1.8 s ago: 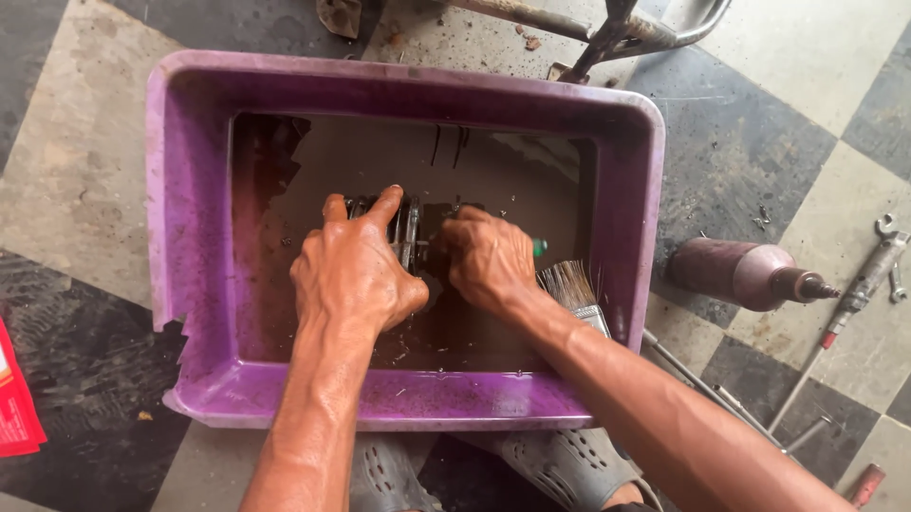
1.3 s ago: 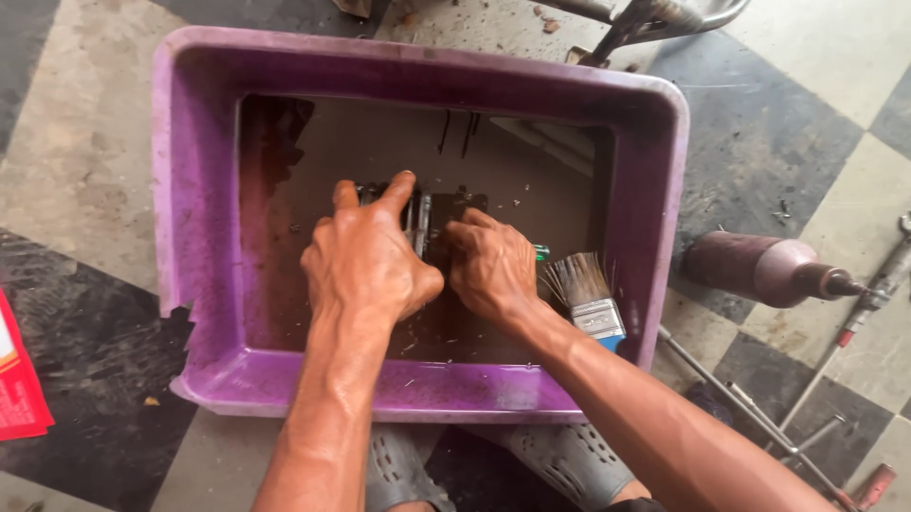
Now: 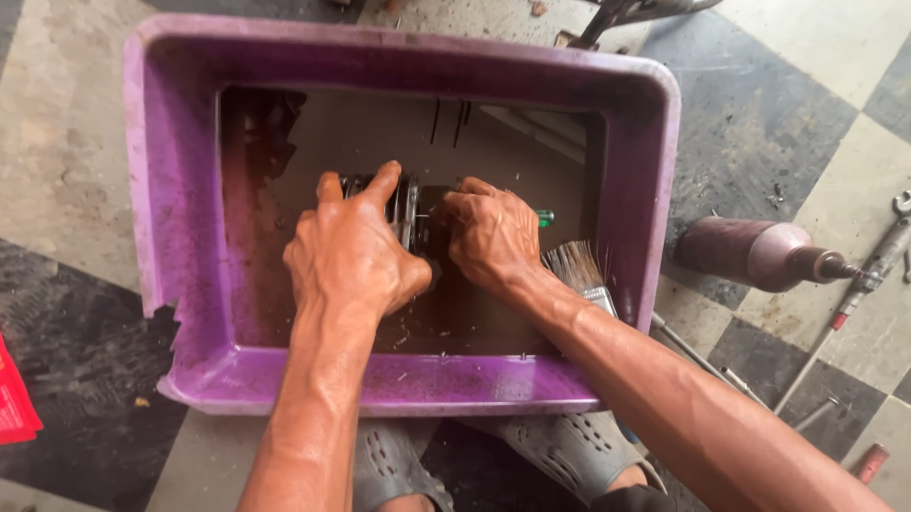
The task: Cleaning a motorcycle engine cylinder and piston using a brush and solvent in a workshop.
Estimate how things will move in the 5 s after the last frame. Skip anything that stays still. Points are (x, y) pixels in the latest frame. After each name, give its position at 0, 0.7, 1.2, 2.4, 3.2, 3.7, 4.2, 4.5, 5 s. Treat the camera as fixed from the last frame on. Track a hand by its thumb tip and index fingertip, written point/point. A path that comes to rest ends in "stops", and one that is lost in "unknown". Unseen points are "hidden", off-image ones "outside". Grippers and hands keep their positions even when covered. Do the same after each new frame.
black finned engine cylinder: (379, 218) (384, 227) (383, 231) (381, 247) (382, 247) (377, 245) (383, 248) (388, 250) (394, 248)
green-handled screwdriver: (488, 218) (491, 247) (484, 264) (486, 272) (488, 270) (484, 270) (488, 268) (482, 294) (493, 340)
left hand: (391, 273)/(391, 165) (385, 296)/(397, 176) (384, 297)/(398, 187) (393, 318)/(396, 211) (395, 321)/(398, 211) (390, 318)/(394, 208) (430, 324)/(391, 207) (393, 309)/(371, 180) (400, 307)/(367, 169)
right hand: (464, 223)/(442, 222) (460, 246)/(437, 245) (457, 258)/(438, 257) (454, 261)/(435, 266) (450, 265)/(433, 268) (450, 259)/(436, 261) (448, 263)/(442, 265) (463, 292)/(446, 263) (479, 352)/(429, 281)

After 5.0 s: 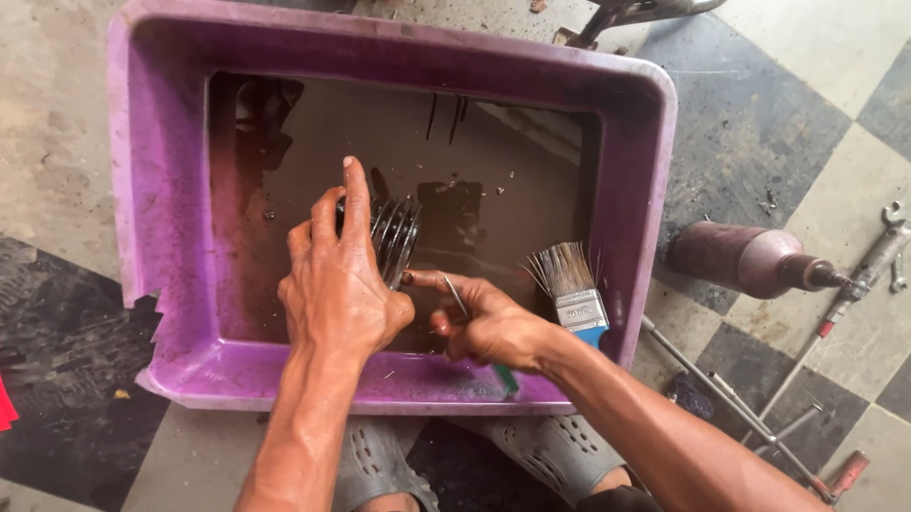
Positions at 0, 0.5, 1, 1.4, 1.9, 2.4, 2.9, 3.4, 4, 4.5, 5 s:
black finned engine cylinder: (377, 242) (372, 231) (374, 238) (372, 240) (348, 263) (371, 269) (376, 272) (376, 271) (370, 273) (385, 268) (389, 265)
green-handled screwdriver: (480, 337) (464, 320) (481, 314) (474, 300) (531, 325) (495, 319) (502, 347) (518, 303) (509, 314) (498, 305) (495, 307)
left hand: (384, 303)/(349, 158) (378, 291)/(337, 152) (380, 294)/(341, 153) (381, 301)/(340, 154) (359, 317)/(331, 203) (404, 316)/(342, 236) (405, 318)/(339, 238) (405, 317)/(337, 237) (399, 312)/(330, 241) (405, 308)/(355, 235) (405, 308)/(358, 231)
right hand: (464, 349)/(414, 275) (464, 314)/(412, 250) (471, 344)/(408, 260) (462, 318)/(401, 248) (490, 311)/(495, 250) (457, 330)/(409, 267) (474, 367)/(433, 274) (484, 307)/(422, 268) (466, 302)/(453, 284) (451, 292)/(435, 281) (451, 294)/(435, 285)

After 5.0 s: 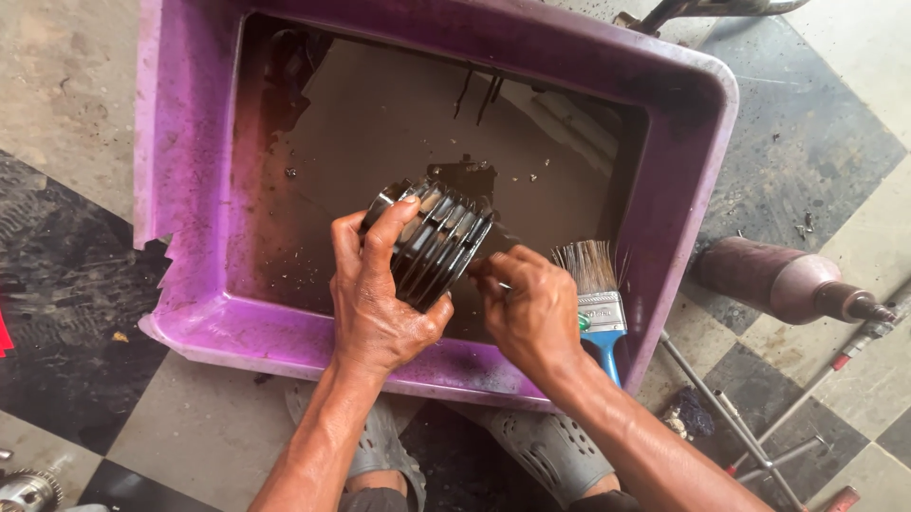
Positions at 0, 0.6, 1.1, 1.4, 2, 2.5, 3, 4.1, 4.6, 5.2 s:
black finned engine cylinder: (433, 242) (432, 242) (434, 240) (434, 239) (436, 236) (435, 237) (439, 229) (434, 201) (443, 198) (442, 195)
green-handled screwdriver: (530, 299) (530, 298) (525, 303) (520, 309) (521, 305) (515, 311) (522, 320) (532, 276) (523, 268) (516, 279)
left hand: (440, 288)/(409, 202) (439, 287)/(410, 197) (441, 286)/(412, 191) (442, 284)/(415, 190) (446, 284)/(415, 184) (443, 283)/(417, 187) (450, 279)/(412, 181) (442, 257)/(406, 160) (444, 248)/(420, 155) (446, 240)/(418, 152)
right hand: (486, 279)/(471, 269) (482, 276)/(470, 266) (484, 282)/(473, 273) (489, 284)/(474, 275) (484, 283)/(472, 272) (495, 290)/(477, 273) (496, 301)/(483, 288) (519, 276)/(488, 248) (500, 259)/(469, 241) (498, 260)/(477, 256)

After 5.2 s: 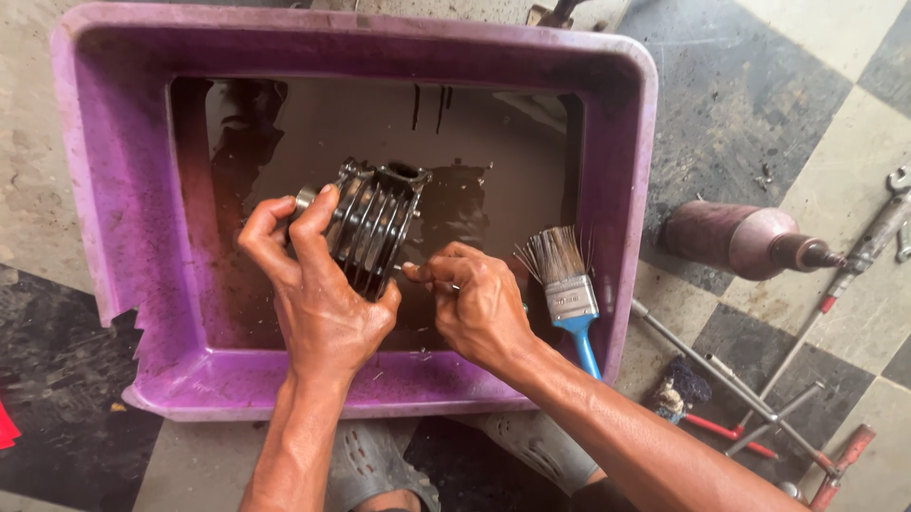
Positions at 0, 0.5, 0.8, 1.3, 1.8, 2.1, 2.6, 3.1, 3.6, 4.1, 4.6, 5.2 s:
black finned engine cylinder: (367, 225) (369, 225) (370, 227) (378, 254) (372, 249) (373, 250) (367, 238) (323, 230) (301, 239) (312, 219) (310, 218) (302, 214)
green-handled screwdriver: (465, 290) (465, 285) (491, 277) (505, 287) (455, 318) (453, 323) (479, 305) (476, 305) (439, 290) (418, 289) (421, 273) (422, 256)
left hand: (386, 265)/(327, 190) (394, 266)/(330, 184) (399, 285)/(331, 194) (387, 318)/(329, 231) (377, 310)/(344, 217) (383, 309)/(346, 218) (411, 236)/(319, 191) (344, 253)/(266, 198) (291, 290)/(231, 212) (311, 200)/(261, 179) (319, 199)/(270, 182) (319, 194)/(264, 177)
right hand: (444, 274)/(423, 275) (451, 276)/(418, 264) (479, 273)/(452, 264) (500, 304)/(468, 260) (438, 315)/(403, 299) (439, 315)/(426, 322) (461, 294)/(448, 295) (453, 291)/(446, 291) (426, 281)/(391, 267) (403, 292)/(362, 271) (402, 273)/(379, 266) (399, 266)/(365, 245)

